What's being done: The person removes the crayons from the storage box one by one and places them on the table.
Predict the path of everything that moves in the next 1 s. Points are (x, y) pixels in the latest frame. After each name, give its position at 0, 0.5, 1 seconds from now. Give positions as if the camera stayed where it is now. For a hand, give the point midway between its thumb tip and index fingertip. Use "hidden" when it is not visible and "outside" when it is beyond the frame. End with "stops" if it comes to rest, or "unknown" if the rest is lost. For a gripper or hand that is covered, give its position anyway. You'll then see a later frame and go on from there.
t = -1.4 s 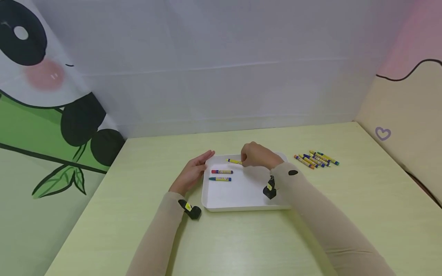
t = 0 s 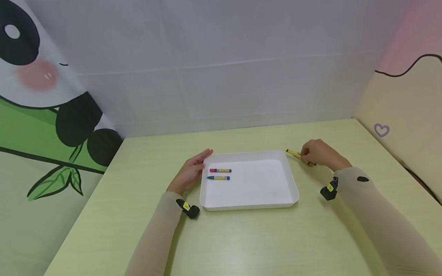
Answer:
yellow crayon: (295, 154) (300, 162) (301, 163)
right hand: (293, 159) (300, 166) (298, 163)

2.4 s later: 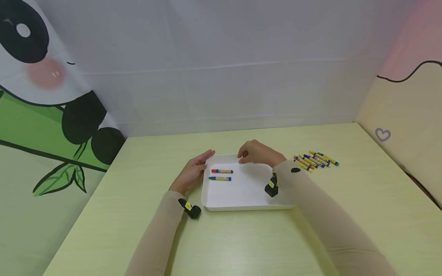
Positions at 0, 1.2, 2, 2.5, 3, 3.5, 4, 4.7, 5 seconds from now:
red crayon: (222, 171) (222, 171) (236, 161) (265, 152) (301, 149) (325, 151) (332, 157) stops
right hand: (233, 161) (223, 172) (238, 164) (268, 156) (303, 154) (324, 157) (332, 160) (323, 154) (302, 147)

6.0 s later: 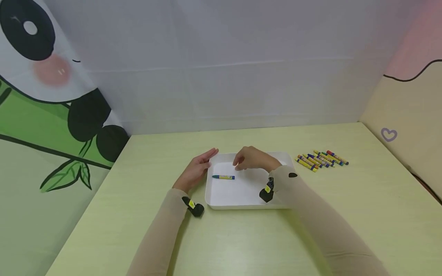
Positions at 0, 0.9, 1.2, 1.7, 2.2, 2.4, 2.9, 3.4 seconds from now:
teal blue crayon: (224, 177) (224, 176) (226, 174) (235, 161) (260, 150) (273, 148) (295, 156) (303, 164)
right hand: (229, 168) (225, 176) (226, 175) (236, 164) (263, 154) (275, 153) (295, 160) (303, 169)

